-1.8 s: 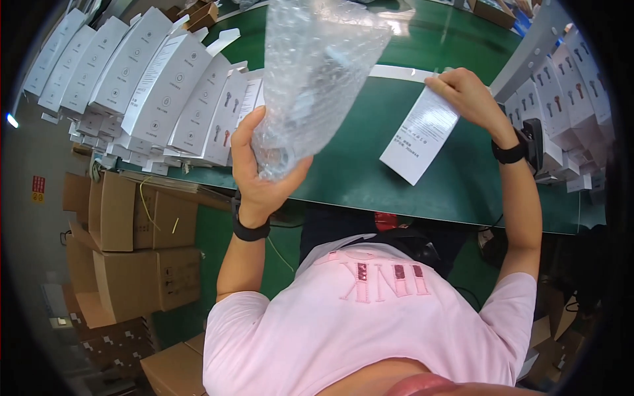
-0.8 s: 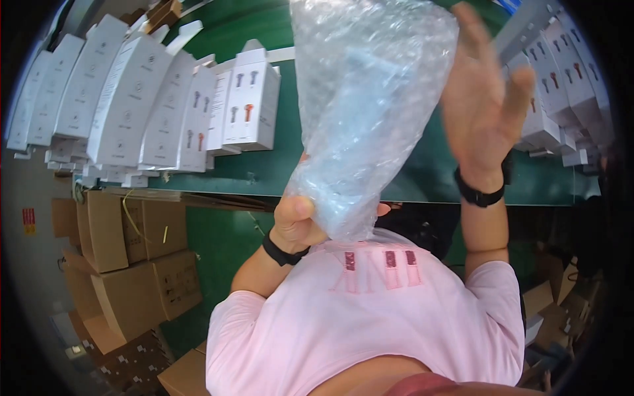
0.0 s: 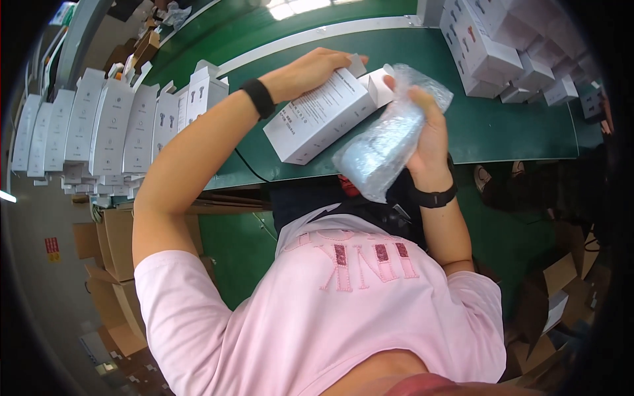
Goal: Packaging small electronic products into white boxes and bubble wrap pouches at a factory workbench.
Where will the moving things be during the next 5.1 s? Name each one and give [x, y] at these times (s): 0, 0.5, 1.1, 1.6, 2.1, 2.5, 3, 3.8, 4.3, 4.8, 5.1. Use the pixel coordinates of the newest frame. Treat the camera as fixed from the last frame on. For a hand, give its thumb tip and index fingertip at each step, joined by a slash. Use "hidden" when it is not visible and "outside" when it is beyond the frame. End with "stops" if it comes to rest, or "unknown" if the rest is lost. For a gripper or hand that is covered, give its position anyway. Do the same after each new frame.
bubble-wrapped light blue handheld fan: [388, 139] [349, 146] [413, 120] [261, 53] [248, 122] [224, 115] [256, 87] [254, 86] hidden hidden hidden
white product box: [322, 114] [305, 64] [270, 35] [344, 128] [284, 120] [259, 120] [314, 94] [307, 71] [319, 93] [314, 92] [314, 94]
small clear accessory bag: hidden hidden [288, 86] [288, 86] [288, 86] [319, 89] [225, 110] hidden hidden hidden hidden
left hand: [344, 61]/[357, 67] [332, 53]/[322, 46] [287, 16]/[271, 2] [272, 103]/[282, 74] [196, 128]/[214, 89] [180, 136]/[192, 106] [229, 96]/[239, 62] [251, 110]/[237, 74] [278, 138]/[264, 92] [276, 135]/[241, 83] [281, 137]/[251, 88]
right hand: [417, 87]/[395, 78] [352, 108]/[346, 94] [463, 62]/[443, 59] outside [242, 51]/[246, 29] [318, 95]/[310, 78] [224, 67]/[216, 56] [279, 135]/[275, 121] [271, 115]/[261, 44] [294, 108]/[261, 100] [297, 125]/[265, 115]

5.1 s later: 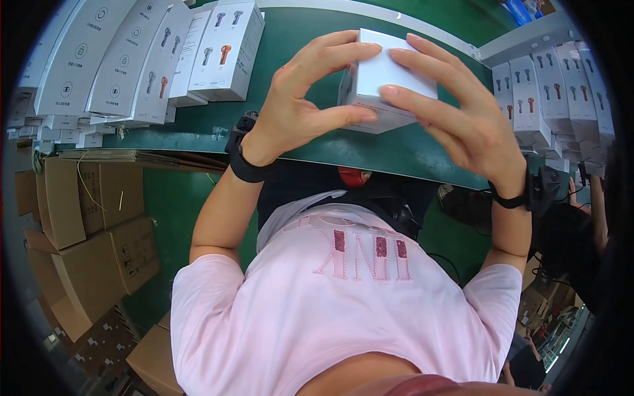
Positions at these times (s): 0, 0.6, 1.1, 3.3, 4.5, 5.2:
white product box: [388, 81] [489, 196] [559, 171] [577, 180] stops
bubble-wrapped light blue handheld fan: hidden hidden hidden hidden outside [407, 95]
left hand: [365, 121]/[372, 51] [408, 196]/[410, 67] [376, 155]/[393, 135] [309, 232]/[347, 198] [315, 100]/[249, 35] [356, 146]/[331, 81]
right hand: [416, 127]/[388, 97] [508, 240]/[567, 220] [563, 172]/[578, 187] unknown

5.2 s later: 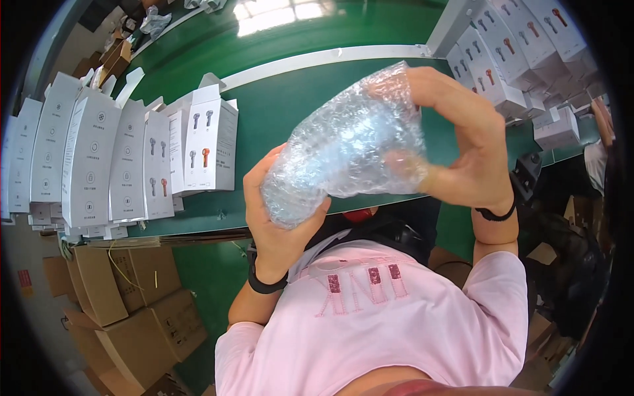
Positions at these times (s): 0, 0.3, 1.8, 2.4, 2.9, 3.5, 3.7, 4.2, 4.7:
bubble-wrapped light blue handheld fan: [342, 147] [307, 139] [455, 133] [229, 161] [279, 154] [280, 145] [290, 140] [268, 134] [273, 134]
white product box: [210, 139] [210, 139] [330, 57] [307, 171] [286, 167] [280, 153] [290, 146] [279, 151] [278, 137]
small clear accessory bag: hidden hidden [365, 127] [365, 127] [365, 127] [373, 117] [409, 92] [296, 151] hidden
left hand: [327, 201]/[281, 157] [303, 204]/[246, 166] [332, 12]/[327, 3] [253, 119]/[267, 107] [228, 140]/[242, 110] [263, 148]/[248, 111] [266, 145]/[256, 106] [253, 146]/[241, 108] [256, 152]/[242, 108]
right hand: [393, 159]/[383, 97] [368, 189]/[375, 55] [514, 99]/[498, 83] [141, 41]/[142, 73] [262, 140]/[266, 126] [368, 116]/[363, 104] [442, 70]/[422, 27] [315, 146]/[316, 135] [341, 206]/[343, 174]

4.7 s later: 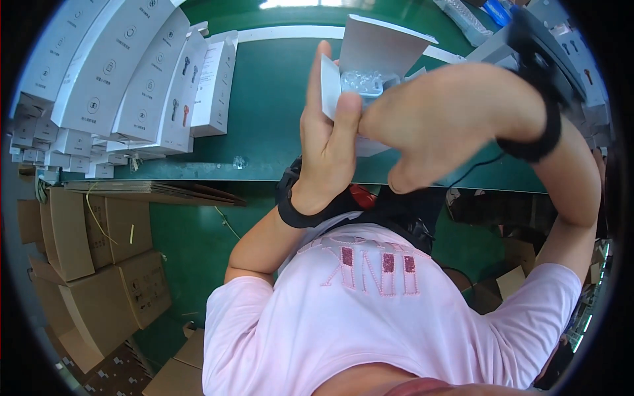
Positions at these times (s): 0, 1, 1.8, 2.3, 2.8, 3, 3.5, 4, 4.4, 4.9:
white product box: [367, 89] [373, 106] [369, 108] [364, 108] [362, 107] [361, 107] [351, 115] [367, 103] [493, 170] [562, 198]
bubble-wrapped light blue handheld fan: [464, 20] [464, 20] [464, 20] [464, 20] [464, 20] [464, 20] [464, 20] [464, 20] [464, 20] outside
left hand: [354, 93]/[326, 52] [363, 146]/[366, 85] [361, 145]/[352, 76] [355, 142]/[352, 80] [355, 142]/[354, 80] [360, 140]/[358, 74] [362, 147]/[352, 66] [341, 145]/[336, 64] [469, 14]/outside outside
right hand: [410, 172]/[407, 144] [391, 111]/[373, 41] [402, 131]/[371, 119] [414, 122]/[369, 112] [415, 133]/[360, 115] [389, 126]/[351, 108] [363, 157]/[342, 104] [372, 147]/[365, 74] [485, 190]/[513, 153] [559, 199]/[572, 209]

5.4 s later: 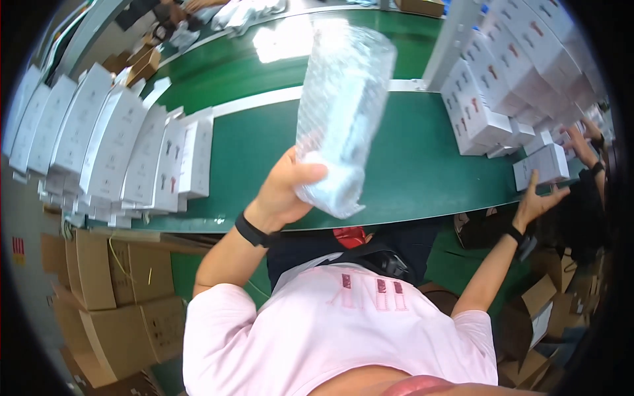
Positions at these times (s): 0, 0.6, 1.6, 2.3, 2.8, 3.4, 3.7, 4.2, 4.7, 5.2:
bubble-wrapped light blue handheld fan: [344, 119] [342, 183] [371, 168] [395, 175] [467, 112] [406, 86] [462, 113] [391, 159] [274, 157] [286, 154]
white product box: [112, 144] [112, 144] [112, 144] [262, 83] [313, 133] [325, 155] [334, 160] [331, 177] [269, 153] [266, 165]
small clear accessory bag: hidden hidden hidden hidden hidden hidden hidden [297, 135] [297, 135] [297, 105]
left hand: [319, 167]/[344, 130] [297, 217]/[295, 172] [156, 150]/[113, 120] [300, 106]/[315, 85] [319, 176]/[286, 106] [349, 183]/[286, 131] [337, 189]/[311, 132] [353, 206]/[289, 145] [304, 183]/[220, 152] [258, 186]/[232, 154]
right hand: [538, 170]/[565, 187] [337, 223]/[314, 201] [380, 123]/[369, 118] [427, 144]/[421, 134] [559, 122]/[535, 88] [512, 15]/[454, 1] [561, 65]/[531, 56] [347, 128]/[333, 130] [323, 33]/[330, 40] [348, 95]/[345, 87]

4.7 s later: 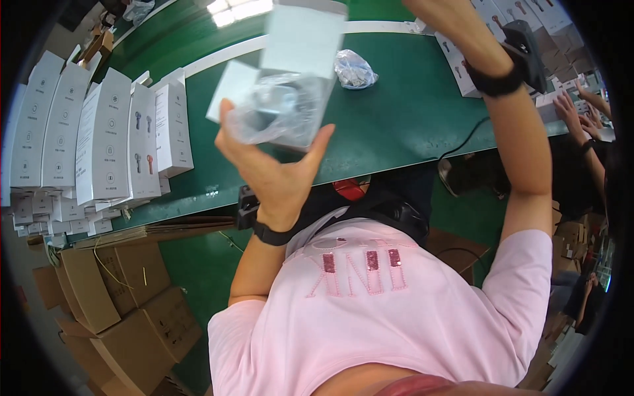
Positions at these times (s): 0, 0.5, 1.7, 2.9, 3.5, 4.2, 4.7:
white product box: [282, 99] [278, 114] [305, 104] [343, 115] [539, 114] [540, 108] [540, 108]
small clear accessory bag: [355, 70] [345, 32] hidden hidden hidden hidden hidden
white product box: hidden hidden outside outside outside [362, 25] [249, 139]
left hand: [327, 131]/[223, 103] [281, 140]/[243, 102] [317, 146]/[297, 91] [339, 155]/[316, 74] outside outside/[344, 6] [229, 84]/[249, 109]
right hand: outside [369, 33]/[362, 26] [298, 109]/[297, 44] [356, 153]/[364, 53] [538, 116]/[561, 123] [555, 141]/[578, 147] [391, 63]/[393, 20]

